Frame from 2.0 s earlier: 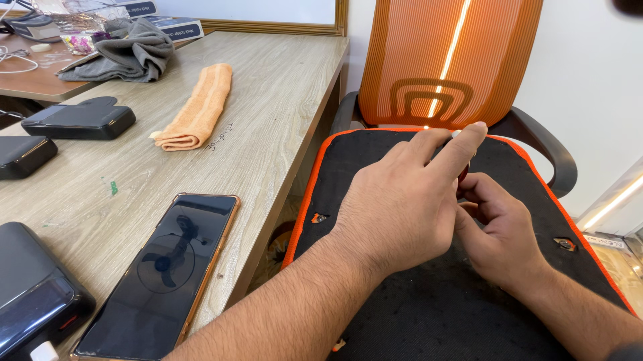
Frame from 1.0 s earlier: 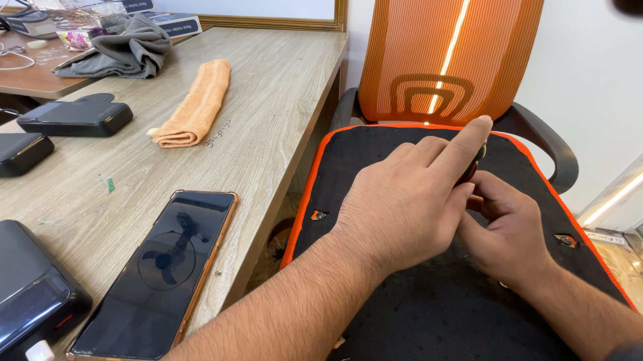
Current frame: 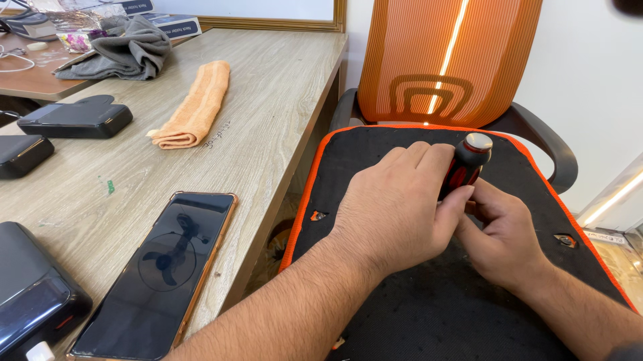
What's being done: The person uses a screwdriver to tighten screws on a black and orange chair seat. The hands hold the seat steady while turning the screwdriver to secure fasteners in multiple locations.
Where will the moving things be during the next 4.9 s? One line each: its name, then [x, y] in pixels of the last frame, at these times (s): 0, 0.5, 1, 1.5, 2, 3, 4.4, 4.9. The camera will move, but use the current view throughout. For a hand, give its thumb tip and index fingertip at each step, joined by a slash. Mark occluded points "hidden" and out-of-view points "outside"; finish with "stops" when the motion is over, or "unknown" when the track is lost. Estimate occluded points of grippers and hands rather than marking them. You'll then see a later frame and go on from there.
red and black screwdriver: [460, 175] [462, 177] [462, 179] [455, 179] [454, 176] [448, 185] [450, 179] [453, 172]
left hand: [465, 196]/[446, 164] [466, 200]/[447, 168] [461, 205]/[443, 174] [458, 203]/[438, 172] [454, 203]/[436, 171] [464, 201]/[426, 198] [464, 200]/[436, 184] [464, 189]/[444, 170]

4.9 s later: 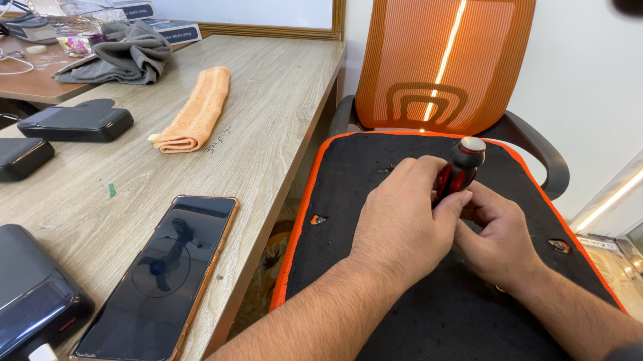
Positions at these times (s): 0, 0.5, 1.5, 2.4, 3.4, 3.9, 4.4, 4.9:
red and black screwdriver: [455, 179] [454, 179] [462, 182] [453, 185] [432, 189] [430, 177] [418, 171] [437, 179]
left hand: [466, 196]/[446, 177] [459, 198]/[444, 166] [461, 207]/[452, 171] [467, 205]/[440, 191] [441, 209]/[414, 170] [442, 192]/[419, 179] [434, 197]/[417, 188] [446, 204]/[427, 199]
right hand: [444, 217]/[437, 195] [443, 215]/[435, 200] [450, 214]/[441, 186] [441, 213]/[439, 200] [432, 231]/[429, 227] [422, 218]/[420, 210] [424, 218]/[420, 212] [430, 220]/[424, 216]

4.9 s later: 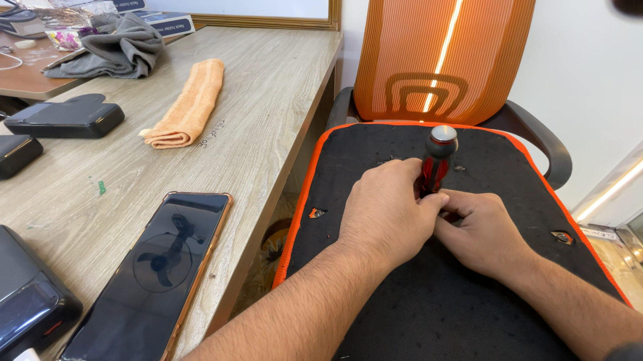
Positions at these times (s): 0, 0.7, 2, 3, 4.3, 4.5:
red and black screwdriver: [434, 171] [449, 163] [443, 172] [449, 167] [448, 175] [444, 166]
left hand: [443, 196]/[424, 191] [448, 185]/[423, 181] [444, 197]/[427, 165] [442, 192]/[429, 152] [451, 199]/[433, 157] [443, 190]/[429, 151]
right hand: [427, 213]/[421, 209] [428, 210]/[432, 202] [437, 209]/[431, 188] [445, 202]/[438, 182] [440, 207]/[433, 192] [442, 196]/[426, 185]

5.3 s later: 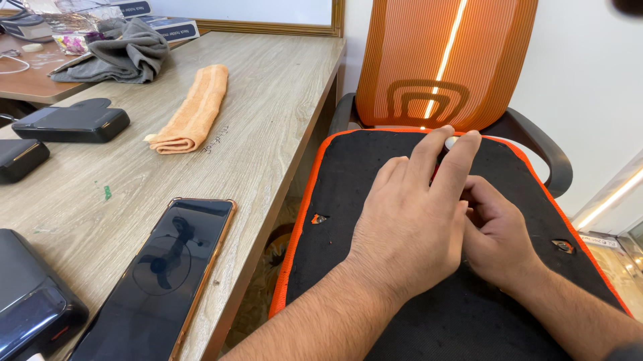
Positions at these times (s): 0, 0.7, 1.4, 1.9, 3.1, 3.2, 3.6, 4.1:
red and black screwdriver: [441, 168] [469, 188] [477, 178] [480, 180] [459, 180] [457, 179] [473, 181] [460, 181]
left hand: [455, 206]/[468, 132] [469, 223]/[519, 154] [460, 222]/[484, 137] [492, 219]/[495, 131] [485, 190]/[455, 164] [479, 187]/[456, 157] [472, 193]/[447, 174] [448, 194]/[441, 166]
right hand: [448, 207]/[440, 189] [444, 215]/[450, 201] [445, 211]/[449, 175] [458, 202]/[471, 172] [447, 207]/[452, 189] [449, 208]/[449, 190] [455, 201]/[459, 177] [447, 204]/[450, 180]

